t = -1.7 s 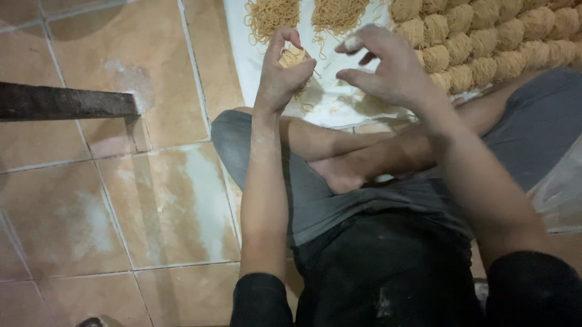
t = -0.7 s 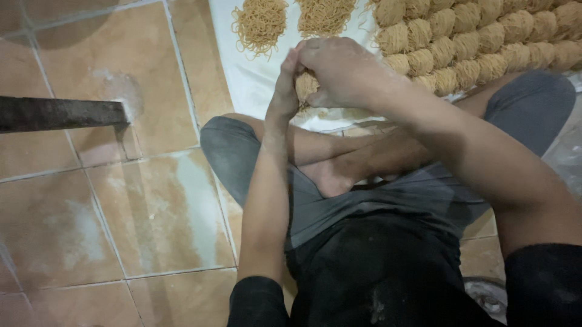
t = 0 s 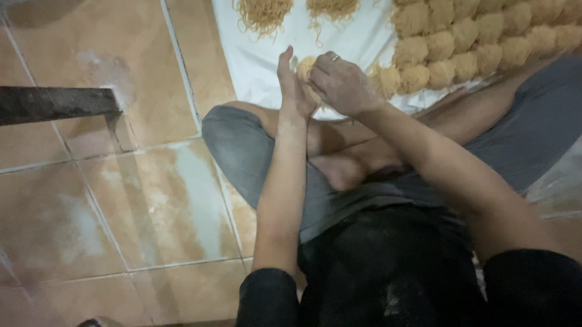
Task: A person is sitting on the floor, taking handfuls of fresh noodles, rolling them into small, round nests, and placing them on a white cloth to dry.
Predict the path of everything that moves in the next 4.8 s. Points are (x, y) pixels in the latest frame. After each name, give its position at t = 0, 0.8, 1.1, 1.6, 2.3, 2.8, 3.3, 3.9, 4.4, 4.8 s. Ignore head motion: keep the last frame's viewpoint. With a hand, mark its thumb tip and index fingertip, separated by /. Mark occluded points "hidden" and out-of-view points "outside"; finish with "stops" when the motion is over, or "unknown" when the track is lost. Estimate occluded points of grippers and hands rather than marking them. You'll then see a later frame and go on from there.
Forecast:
rolled yellow noodle nest: (308, 71) (318, 74) (313, 76) (308, 76) (312, 85) (305, 78) (324, 89) (321, 88) (392, 54) (390, 57)
left hand: (293, 51)/(325, 60) (305, 46)/(332, 51) (299, 47)/(328, 52) (290, 58)/(321, 65) (313, 59)/(320, 66) (299, 61)/(318, 69) (323, 66)/(336, 73) (320, 66)/(327, 74) (398, 40)/(404, 40) (411, 77)/(403, 38)
right hand: (309, 88)/(315, 78) (322, 101)/(320, 73) (317, 89)/(310, 69) (316, 97)/(316, 93) (312, 101)/(307, 76) (316, 115)/(313, 101) (322, 117)/(324, 85) (321, 104)/(325, 81) (439, 60)/(451, 60) (421, 42)/(424, 35)

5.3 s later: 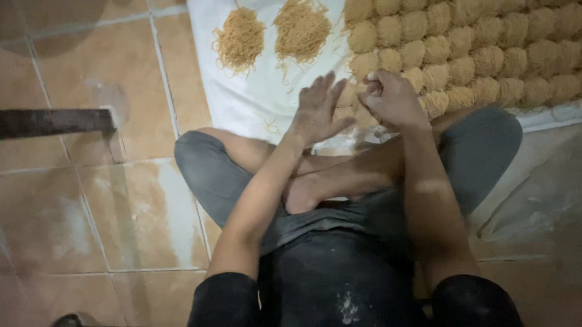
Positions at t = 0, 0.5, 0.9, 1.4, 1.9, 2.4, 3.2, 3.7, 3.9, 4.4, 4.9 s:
portion of yellow noodles: (301, 30) (301, 30) (301, 30) (301, 30) (301, 30) (301, 30) (274, 105) (276, 119) stops
left hand: (351, 126)/(344, 85) (186, 128)/(180, 123) (204, 212)/(183, 204) (211, 231)/(198, 222) (180, 218)/(176, 207) (182, 216)/(175, 209) (181, 205)/(172, 201) (141, 176)/(142, 175) (186, 138)/(185, 140) (213, 126)/(209, 120) (272, 127)/(260, 111)
right hand: (364, 102)/(367, 91) (292, 119)/(295, 109) (269, 133)/(268, 126) (285, 121)/(282, 120) (337, 89)/(346, 99) (283, 90)/(301, 49) (266, 134)/(275, 113) (298, 129)/(305, 122) (304, 140)/(309, 140) (303, 143)/(309, 131) (280, 125)/(286, 109)

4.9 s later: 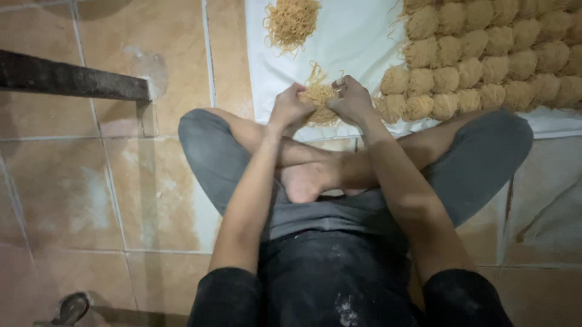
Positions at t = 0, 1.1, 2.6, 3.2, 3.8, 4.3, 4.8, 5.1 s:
portion of yellow noodles: (319, 102) (318, 105) (317, 103) (321, 102) (323, 90) (320, 96) (312, 94) (315, 95)
left hand: (319, 109)/(307, 92) (300, 116)/(299, 103) (297, 112)/(297, 103) (319, 117)/(317, 100) (314, 94)/(314, 82) (309, 112)/(329, 87) (300, 100)/(297, 90) (308, 124)/(296, 92)
right hand: (328, 107)/(334, 92) (324, 116)/(336, 107) (331, 114)/(346, 109) (315, 126)/(323, 95) (328, 107)/(330, 81) (318, 118)/(317, 81) (330, 103)/(325, 97) (338, 97)/(319, 86)

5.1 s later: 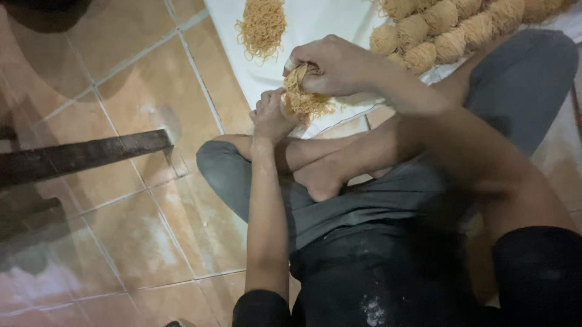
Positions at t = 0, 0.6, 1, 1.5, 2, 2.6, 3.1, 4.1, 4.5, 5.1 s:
portion of yellow noodles: (301, 89) (276, 92) (298, 100) (296, 102) (301, 96) (268, 98) (255, 92) (221, 111) (231, 117) (225, 116)
left hand: (306, 119)/(285, 92) (276, 106)/(274, 98) (291, 118)/(293, 106) (285, 116)/(288, 111) (298, 113)/(294, 105) (248, 68)/(266, 45) (271, 73)/(266, 95) (215, 82)/(239, 107) (216, 90)/(233, 116) (215, 87)/(228, 112)
right hand: (312, 85)/(292, 81) (288, 97)/(272, 83) (308, 121)/(301, 88) (309, 120)/(303, 99) (315, 96)/(304, 88) (289, 87)/(266, 80) (281, 53)/(269, 39) (309, 122)/(299, 118) (298, 119)/(297, 111) (304, 116)/(312, 113)

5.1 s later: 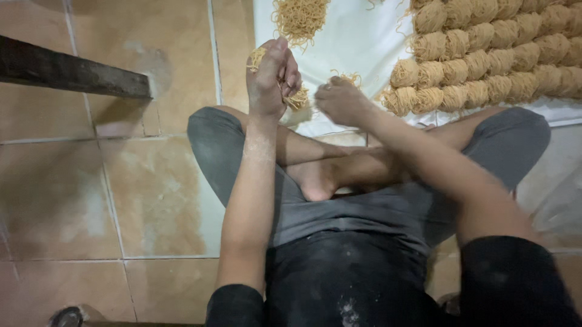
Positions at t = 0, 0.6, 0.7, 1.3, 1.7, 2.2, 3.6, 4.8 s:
portion of yellow noodles: (277, 80) (279, 84) (278, 83) (293, 70) (323, 78) (325, 67) (323, 64) (325, 92)
left hand: (284, 45)/(280, 77) (281, 51)/(279, 82) (276, 48)/(276, 81) (291, 33)/(296, 43) (319, 34)/(336, 51) (318, 23)/(352, 37) (345, 52)/(341, 42) (328, 64)/(331, 79)
right hand: (318, 113)/(324, 113) (350, 117)/(336, 110) (357, 113)/(342, 107) (356, 81)/(347, 77) (332, 92)/(331, 84) (340, 77)/(331, 31) (337, 80)/(341, 36) (324, 121)/(321, 114)

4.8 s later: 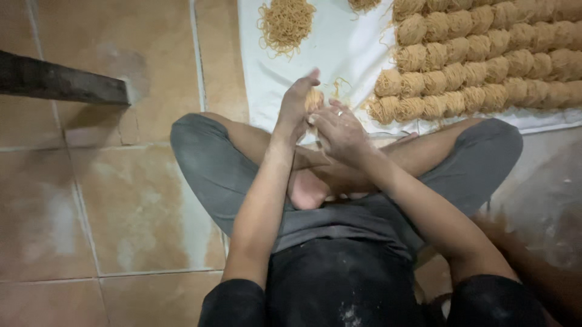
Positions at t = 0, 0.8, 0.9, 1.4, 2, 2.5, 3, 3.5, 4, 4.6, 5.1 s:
portion of yellow noodles: (313, 102) (314, 109) (315, 116) (303, 104) (319, 108) (318, 93) (382, 58) (387, 57) stops
portion of yellow noodles: (286, 23) (286, 23) (286, 23) (286, 23) (286, 23) (286, 23) (286, 23) (286, 23) (295, 14) (285, 83) (310, 97)
left hand: (315, 74)/(319, 89) (305, 75)/(332, 85) (300, 80)/(326, 90) (290, 85)/(317, 96) (336, 91)/(341, 96) (326, 72)/(322, 79) (393, 46)/(392, 43) (400, 49)/(384, 47) (324, 35)/outside (296, 100)/(292, 78) (310, 105)/(313, 87)
right hand: (313, 131)/(310, 124) (319, 124)/(316, 107) (317, 119)/(319, 113) (319, 125)/(319, 116) (315, 124)/(323, 104) (327, 129)/(327, 117) (326, 157)/(332, 142) (328, 156)/(326, 138) (347, 135)/(340, 128) (324, 116)/(317, 106) (320, 111)/(325, 89)

